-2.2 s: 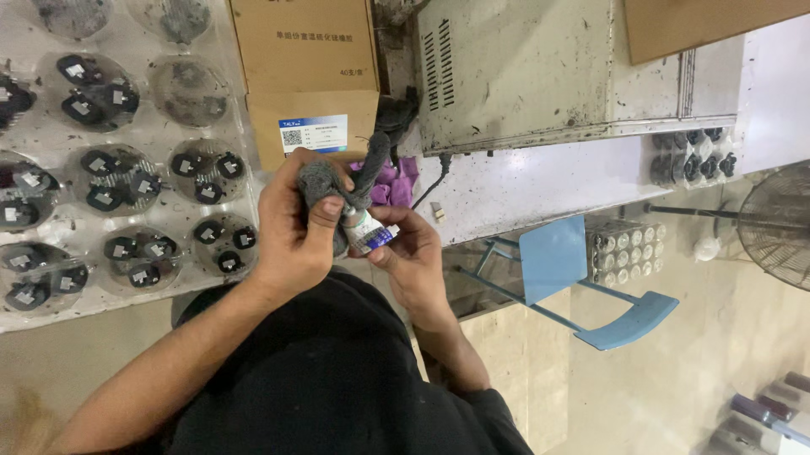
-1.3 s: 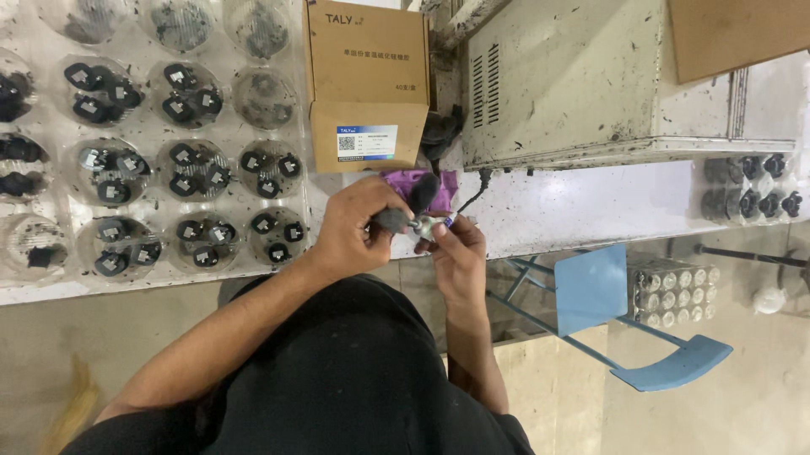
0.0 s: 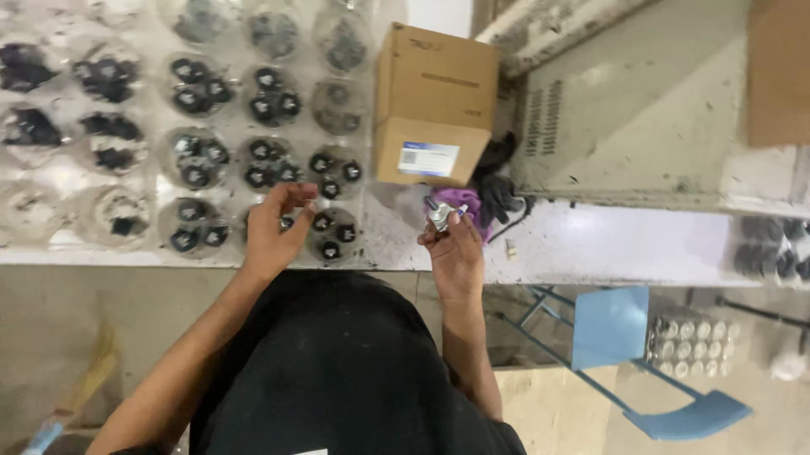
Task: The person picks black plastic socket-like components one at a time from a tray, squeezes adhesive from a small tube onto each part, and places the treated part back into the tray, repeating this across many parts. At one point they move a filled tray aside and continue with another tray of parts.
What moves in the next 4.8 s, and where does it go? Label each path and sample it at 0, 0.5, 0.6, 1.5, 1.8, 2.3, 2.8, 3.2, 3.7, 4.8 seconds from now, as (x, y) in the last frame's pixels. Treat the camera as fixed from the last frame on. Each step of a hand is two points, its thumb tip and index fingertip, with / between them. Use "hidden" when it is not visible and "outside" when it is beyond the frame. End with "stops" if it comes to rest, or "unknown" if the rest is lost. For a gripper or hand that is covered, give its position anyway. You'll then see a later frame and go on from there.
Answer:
white and blue adhesive tube: (442, 215) (331, 185) (313, 186) (218, 124) (217, 160) (219, 147) (192, 149) (199, 155) (206, 157) (233, 158)
black plastic socket part: (124, 225) (120, 232) (118, 234) (129, 86) (106, 102) (88, 99) (95, 107) (108, 115) (111, 114) (140, 137)
left hand: (311, 205)/(309, 191) (145, 235)/(110, 240) (148, 231)/(117, 241) (166, 113)/(132, 70) (146, 126)/(116, 86) (137, 124)/(92, 84) (140, 133)/(98, 93) (151, 142)/(112, 103) (158, 144)/(122, 88) (141, 157)/(189, 126)
right hand: (457, 216)/(445, 210) (342, 185)/(335, 182) (324, 186)/(316, 182) (214, 137)/(226, 110) (211, 169)/(227, 145) (211, 158)/(228, 135) (190, 158)/(201, 136) (190, 164)/(206, 144) (202, 165)/(217, 145) (229, 167)/(247, 149)

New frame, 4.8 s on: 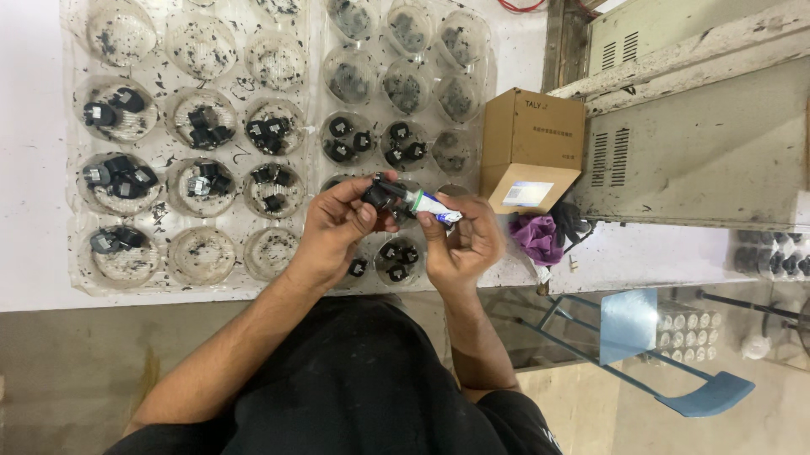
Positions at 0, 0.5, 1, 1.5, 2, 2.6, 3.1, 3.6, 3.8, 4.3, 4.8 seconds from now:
white and blue adhesive tube: (432, 206) (478, 201) (547, 211) (549, 204) (505, 204) (455, 219) (424, 214) (431, 209) (434, 212) (439, 216) (445, 216)
black plastic socket part: (381, 195) (378, 167) (385, 116) (447, 144) stops
black plastic socket part: hidden hidden hidden hidden (280, 177) (293, 184) (369, 185) (377, 180) (380, 182) (387, 187) (396, 198)
left hand: (371, 209)/(389, 181) (384, 182)/(378, 151) (390, 128)/(387, 101) (439, 148)/(455, 123) (282, 194)/(281, 178) (301, 193)/(294, 172) (363, 196)/(356, 170) (374, 194)/(366, 169) (379, 199)/(374, 168) (385, 203)/(377, 174) (396, 213)/(388, 180)
right hand: (425, 213)/(447, 199) (471, 207)/(488, 195) (545, 212)/(550, 205) (548, 207)/(553, 202) (502, 210)/(513, 198) (451, 229)/(468, 216) (416, 224)/(437, 215) (425, 213)/(444, 208) (426, 216)/(447, 213) (435, 220)/(454, 220) (439, 224)/(461, 219)

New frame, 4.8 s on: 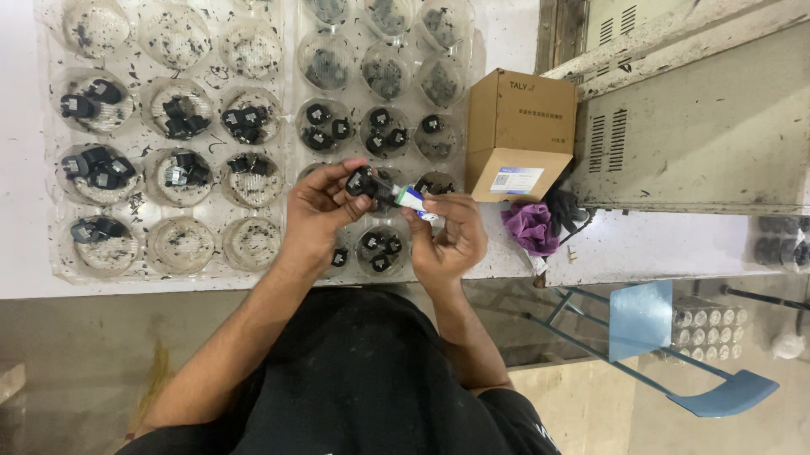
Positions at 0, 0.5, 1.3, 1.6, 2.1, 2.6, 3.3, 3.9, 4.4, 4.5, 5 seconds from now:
white and blue adhesive tube: (415, 201) (424, 213) (472, 209) (540, 219) (539, 210) (493, 193) (477, 199) (434, 225) (432, 225) (433, 224) (441, 204)
black plastic socket part: (363, 182) (377, 198) (381, 180) (431, 153) (444, 154) stops
black plastic socket part: hidden hidden hidden hidden hidden (245, 164) (294, 157) (369, 189) (376, 188) (376, 187) (383, 190)
left hand: (367, 199)/(359, 164) (369, 211)/(379, 184) (387, 190)/(380, 163) (431, 158)/(442, 141) (436, 150)/(448, 133) (246, 172)/(238, 148) (319, 173)/(305, 142) (366, 209)/(371, 168) (381, 210)/(380, 164) (379, 209)/(379, 164) (386, 207)/(385, 169)
right hand: (410, 210)/(431, 204) (414, 218)/(439, 214) (465, 215)/(491, 211) (532, 223)/(556, 223) (537, 215)/(554, 215) (490, 199)/(508, 192) (472, 209)/(494, 197) (420, 233)/(447, 230) (423, 230)/(447, 228) (423, 228)/(448, 227) (431, 211)/(458, 208)

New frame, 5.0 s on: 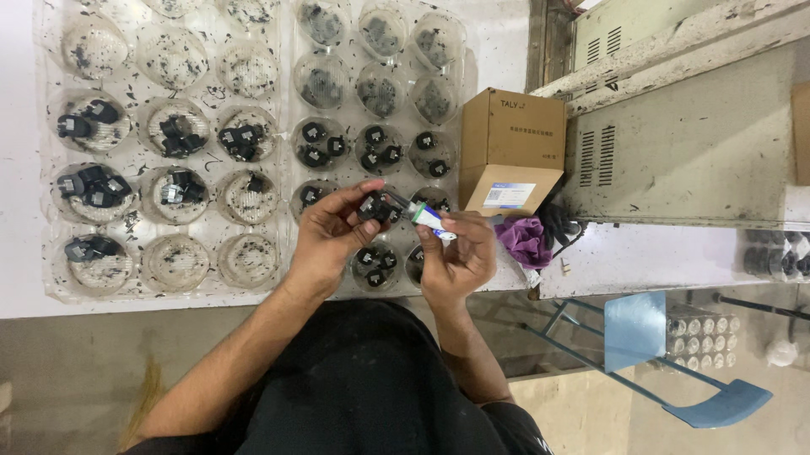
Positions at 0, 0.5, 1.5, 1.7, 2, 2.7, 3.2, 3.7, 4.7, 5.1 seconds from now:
white and blue adhesive tube: (432, 221) (425, 232) (543, 236) (534, 236) (546, 233) (500, 208) (422, 215) (409, 238) (424, 248) (425, 244)
black plastic socket part: (375, 207) (378, 215) (418, 171) (424, 166) (420, 164) stops
black plastic socket part: (257, 183) (257, 183) (257, 183) (257, 183) (257, 183) (253, 184) (226, 171) (336, 192) (358, 215) (359, 210)
left hand: (377, 224)/(377, 186) (372, 230)/(378, 204) (429, 180)/(412, 161) (437, 176)/(413, 166) (428, 175)/(404, 164) (273, 181)/(248, 174) (250, 163)/(219, 156) (349, 212)/(333, 172) (357, 234)/(348, 201) (359, 231)/(349, 192)
right hand: (422, 227)/(448, 225) (416, 236)/(441, 234) (538, 238)/(558, 240) (530, 242)/(551, 240) (539, 238)/(561, 236) (497, 214)/(517, 208) (417, 225)/(437, 211) (402, 250)/(426, 237) (415, 245)/(440, 246) (418, 244)/(441, 242)

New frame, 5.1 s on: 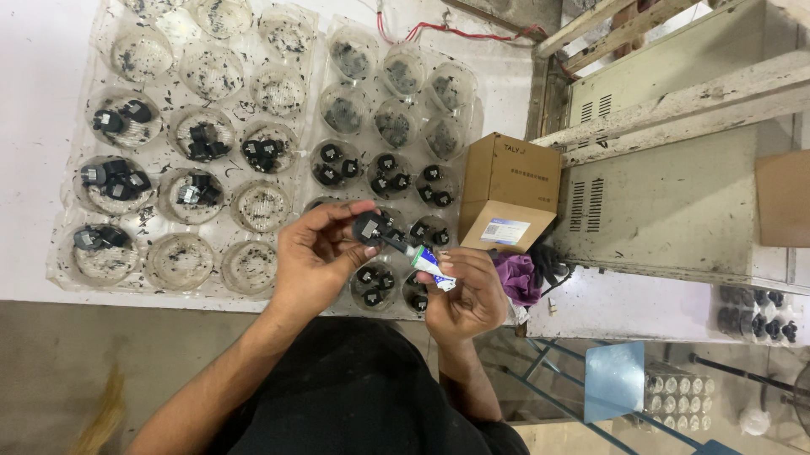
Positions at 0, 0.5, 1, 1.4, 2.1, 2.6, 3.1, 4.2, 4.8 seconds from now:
white and blue adhesive tube: (430, 265) (444, 258) (440, 258) (443, 253) (483, 247) (479, 244) (445, 248) (440, 266) (440, 264)
black plastic socket part: (371, 227) (379, 238) (390, 243) (388, 242) (338, 111) (337, 100) stops
black plastic socket part: hidden hidden hidden hidden hidden hidden (280, 142) (375, 219) (381, 224)
left hand: (369, 248)/(364, 210) (381, 258)/(380, 220) (384, 260)/(391, 229) (381, 252)/(397, 229) (346, 118)/(340, 93) (304, 106)/(302, 95) (297, 149)/(280, 134) (370, 236)/(370, 203) (376, 244)/(380, 211)
right hand: (424, 265)/(447, 264) (437, 261)/(461, 258) (430, 262)/(457, 257) (435, 255)/(458, 251) (477, 253)/(497, 246) (475, 250)/(492, 242) (443, 256)/(460, 248) (427, 270)/(456, 270) (431, 264)/(455, 265)

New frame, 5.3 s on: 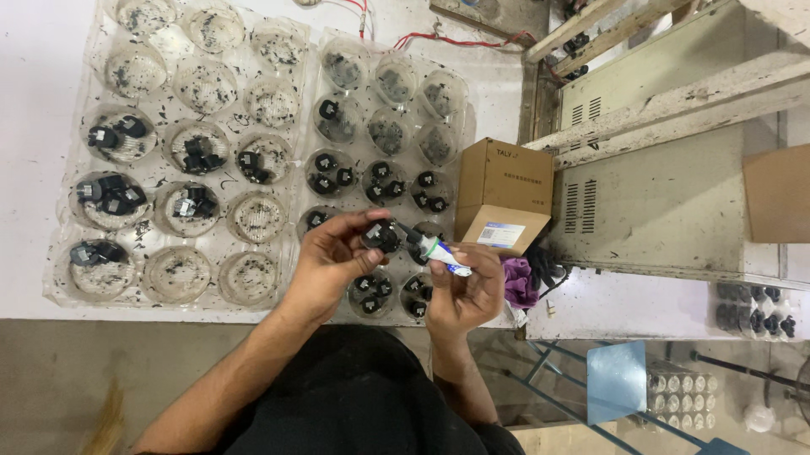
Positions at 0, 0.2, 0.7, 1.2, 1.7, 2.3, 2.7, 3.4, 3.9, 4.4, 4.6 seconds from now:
white and blue adhesive tube: (445, 257) (435, 263) (434, 261) (459, 252) (474, 268) (460, 261) (434, 262) (429, 260) (421, 274) (426, 284) (424, 284)
black plastic socket part: (381, 236) (385, 243) (383, 242) (352, 182) (352, 130) (346, 130) stops
black plastic socket part: hidden hidden hidden hidden hidden hidden hidden (291, 155) (344, 221) (367, 247) (368, 249)
left hand: (379, 253)/(380, 217) (380, 257)/(389, 228) (377, 257)/(388, 230) (352, 197)/(345, 169) (350, 140)/(359, 119) (281, 140)/(277, 122) (263, 156)/(265, 155) (308, 163)/(300, 137) (353, 237)/(343, 203) (368, 260)/(369, 228) (367, 264)/(366, 234)
right hand: (433, 259)/(459, 257) (427, 264)/(452, 263) (426, 263)/(449, 261) (450, 256)/(473, 251) (467, 273)/(488, 268) (453, 266)/(474, 260) (430, 268)/(451, 261) (425, 269)/(442, 261) (409, 281)/(431, 274) (413, 286)/(438, 283) (414, 284)/(438, 283)

